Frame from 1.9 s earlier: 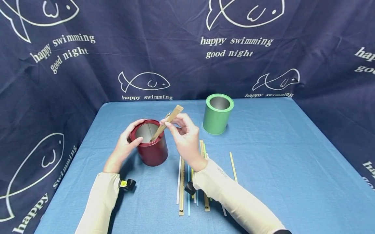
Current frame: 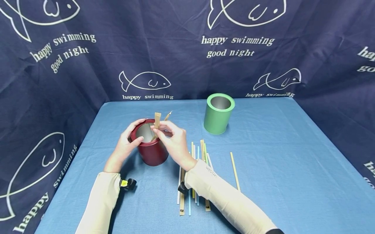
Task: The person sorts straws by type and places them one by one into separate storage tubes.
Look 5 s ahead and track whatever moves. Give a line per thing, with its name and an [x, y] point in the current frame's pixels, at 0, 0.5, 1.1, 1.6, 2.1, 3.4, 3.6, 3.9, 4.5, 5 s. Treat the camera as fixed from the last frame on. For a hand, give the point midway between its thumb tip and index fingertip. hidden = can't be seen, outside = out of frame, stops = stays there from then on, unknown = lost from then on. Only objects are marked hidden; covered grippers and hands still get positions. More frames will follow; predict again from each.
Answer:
right hand: [156, 127] [157, 127] [166, 129] [180, 129] [188, 133] [201, 145] [203, 147] [204, 150] [207, 155] [208, 156]

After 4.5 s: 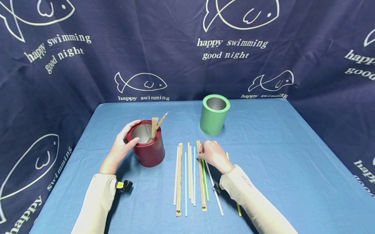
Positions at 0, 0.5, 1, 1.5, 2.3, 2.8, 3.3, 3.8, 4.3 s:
straw in brown paper wrapper: [201, 175] [201, 175] [201, 175] [202, 175] [203, 173] [202, 170] [202, 167] [202, 162] [199, 154]
right hand: [203, 156] [204, 157] [205, 157] [206, 156] [202, 156] [203, 151] [204, 147] [204, 144] [202, 136]

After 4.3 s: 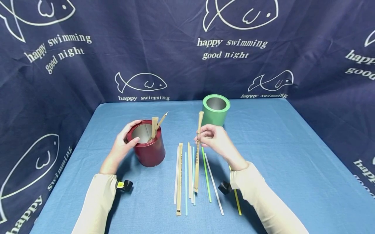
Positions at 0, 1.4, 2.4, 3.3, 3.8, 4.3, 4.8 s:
straw in brown paper wrapper: [198, 153] [188, 121] [178, 125] [165, 129] [163, 129] [159, 130] [157, 130]
right hand: [202, 136] [202, 113] [184, 120] [167, 129] [162, 131] [158, 133] [155, 134]

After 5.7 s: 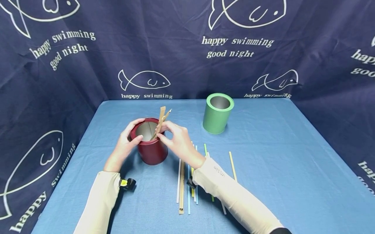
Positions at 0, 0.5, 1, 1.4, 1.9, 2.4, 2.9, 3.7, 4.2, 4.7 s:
straw in brown paper wrapper: [182, 177] [182, 177] [182, 177] [182, 177] [182, 177] [182, 177] [182, 176] [186, 170] [185, 166] [186, 161]
right hand: [160, 132] [175, 126] [183, 128] [186, 139] [190, 155] [186, 159] [187, 161] [188, 156] [186, 148] [188, 145]

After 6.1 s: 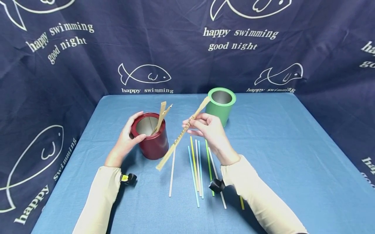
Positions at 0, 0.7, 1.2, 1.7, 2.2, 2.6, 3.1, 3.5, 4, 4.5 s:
straw in brown paper wrapper: [182, 134] [187, 111] [182, 115] [179, 119] [172, 121] [167, 122] [163, 124] [159, 124] [157, 125] [155, 126]
right hand: [192, 120] [200, 104] [192, 108] [185, 113] [175, 119] [168, 122] [163, 124] [159, 126] [157, 128] [155, 129]

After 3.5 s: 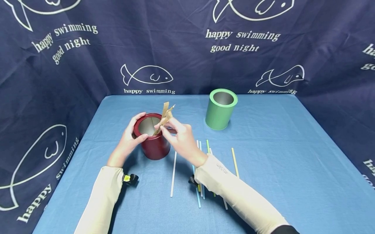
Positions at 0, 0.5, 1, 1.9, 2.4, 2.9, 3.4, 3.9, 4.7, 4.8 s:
left hand: [149, 124] [149, 124] [149, 124] [149, 123] [148, 123] [146, 125] [142, 127] [139, 129] [129, 133] [127, 134]
right hand: [162, 126] [159, 128] [158, 129] [158, 131] [169, 129] [200, 113] [225, 99] [232, 96] stops

